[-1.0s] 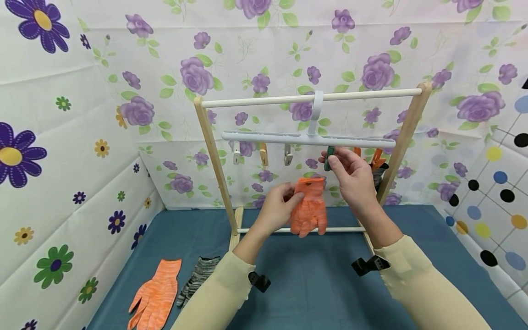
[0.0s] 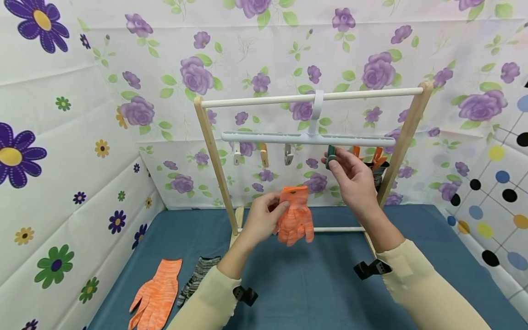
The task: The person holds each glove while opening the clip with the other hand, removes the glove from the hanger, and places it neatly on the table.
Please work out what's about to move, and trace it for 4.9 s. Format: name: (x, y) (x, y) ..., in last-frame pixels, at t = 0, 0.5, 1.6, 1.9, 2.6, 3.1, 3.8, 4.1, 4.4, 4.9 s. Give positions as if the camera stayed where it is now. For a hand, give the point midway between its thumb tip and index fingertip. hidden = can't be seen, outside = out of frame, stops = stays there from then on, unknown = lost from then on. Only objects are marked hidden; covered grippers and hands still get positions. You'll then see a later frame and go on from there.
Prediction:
orange knit glove: (295, 216) (286, 220) (268, 228) (265, 231) (259, 242) (257, 258) (252, 277) (253, 280) stops
left hand: (287, 200) (280, 204) (262, 213) (258, 216) (252, 227) (251, 239) (248, 254) (248, 257) stops
right hand: (325, 156) (328, 160) (335, 179) (336, 185) (335, 200) (338, 210) (338, 221) (340, 225) (342, 226) (349, 227)

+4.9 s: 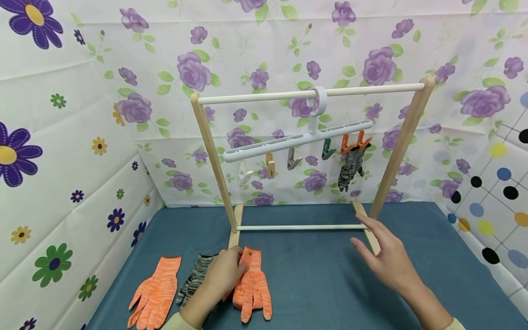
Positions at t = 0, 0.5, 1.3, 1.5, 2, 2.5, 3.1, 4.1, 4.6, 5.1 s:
orange knit glove: (252, 284) (252, 286) (246, 263) stops
grey striped knit glove: (351, 166) (351, 166) (351, 166) (351, 166) (351, 166) (351, 166) (351, 166) (351, 166) (356, 165) (362, 174)
left hand: (245, 258) (244, 258) (243, 250) (247, 244) (265, 231) (289, 214) (316, 189) (344, 162) (344, 161) (345, 167)
right hand: (348, 225) (353, 226) (357, 223) (361, 221) (371, 216) (374, 211) (377, 210) (377, 198) (377, 192) (379, 187)

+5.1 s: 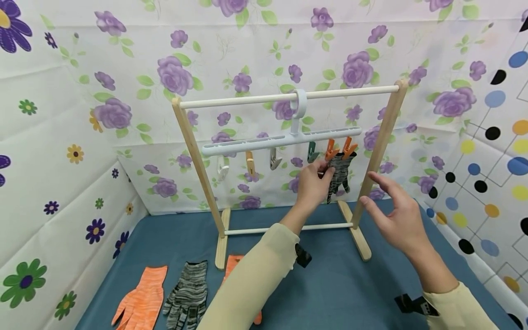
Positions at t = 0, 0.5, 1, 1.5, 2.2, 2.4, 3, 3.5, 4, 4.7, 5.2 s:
grey striped knit glove: (340, 173) (343, 181) (346, 190) (348, 199) (349, 203) (349, 204) (348, 206) (344, 208) (336, 213) (322, 221) (313, 226)
left hand: (329, 167) (331, 172) (333, 180) (337, 187) (338, 191) (338, 191) (337, 192) (334, 195) (325, 199) (311, 207) (301, 210)
right hand: (361, 185) (366, 179) (366, 174) (358, 168) (355, 167) (355, 167) (356, 165) (359, 163) (359, 163) (362, 162) (365, 161)

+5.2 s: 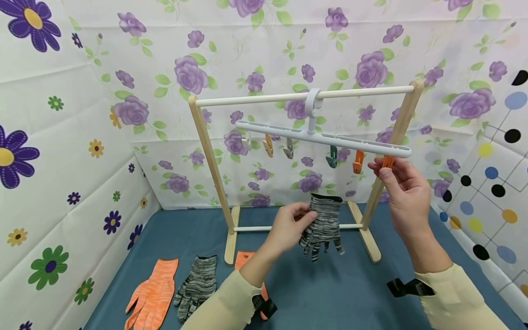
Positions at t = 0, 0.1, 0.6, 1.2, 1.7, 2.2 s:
grey striped knit glove: (323, 225) (321, 225) (311, 232) (300, 245) (294, 259) (294, 272)
left hand: (311, 209) (310, 210) (299, 215) (289, 228) (285, 240) (283, 249)
right hand: (377, 162) (378, 162) (379, 167) (375, 187) (373, 204) (370, 214)

